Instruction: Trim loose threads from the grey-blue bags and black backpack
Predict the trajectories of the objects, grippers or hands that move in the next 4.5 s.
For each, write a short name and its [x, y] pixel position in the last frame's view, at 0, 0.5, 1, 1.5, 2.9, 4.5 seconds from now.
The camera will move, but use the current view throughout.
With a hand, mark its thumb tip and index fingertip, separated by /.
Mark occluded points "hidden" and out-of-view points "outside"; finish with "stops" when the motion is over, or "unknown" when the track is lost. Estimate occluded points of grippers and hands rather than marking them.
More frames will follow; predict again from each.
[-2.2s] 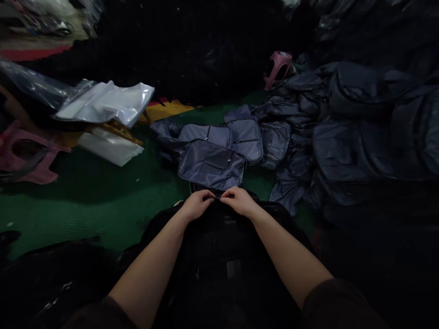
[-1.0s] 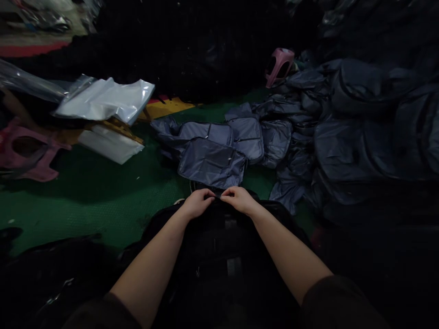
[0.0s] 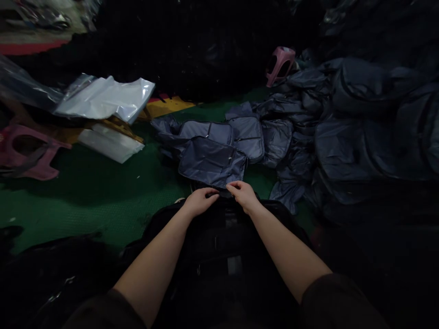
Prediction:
black backpack: [221, 259] [221, 255] [221, 252] [221, 250] [221, 257] [221, 252]
small thread snips: [232, 187] [238, 183] [235, 190] [231, 192] [240, 185] [229, 192]
right hand: [227, 185]/[228, 187] [231, 181]/[232, 182] [230, 195]/[232, 194] [227, 198]/[230, 199] [235, 184]/[236, 181] [225, 196]/[227, 197]

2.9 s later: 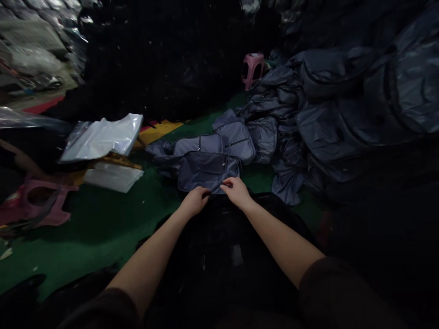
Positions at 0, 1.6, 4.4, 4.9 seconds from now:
black backpack: [221, 254] [222, 250] [208, 325] hidden
small thread snips: [228, 186] [220, 195] hidden hidden
left hand: [209, 197]/[212, 194] [215, 198]/[216, 197] outside/[103, 325] unknown
right hand: [222, 186]/[224, 184] [217, 199]/[220, 199] unknown

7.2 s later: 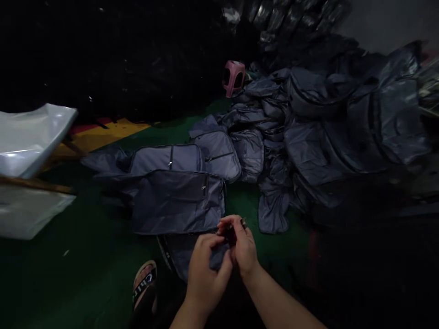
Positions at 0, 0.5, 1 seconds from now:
small thread snips: [230, 235] [214, 233] hidden
left hand: [225, 249]/[223, 238] [221, 238]/[216, 231] unknown
right hand: [237, 218]/[223, 223] [247, 231]/[238, 211] [248, 239]/[247, 214]

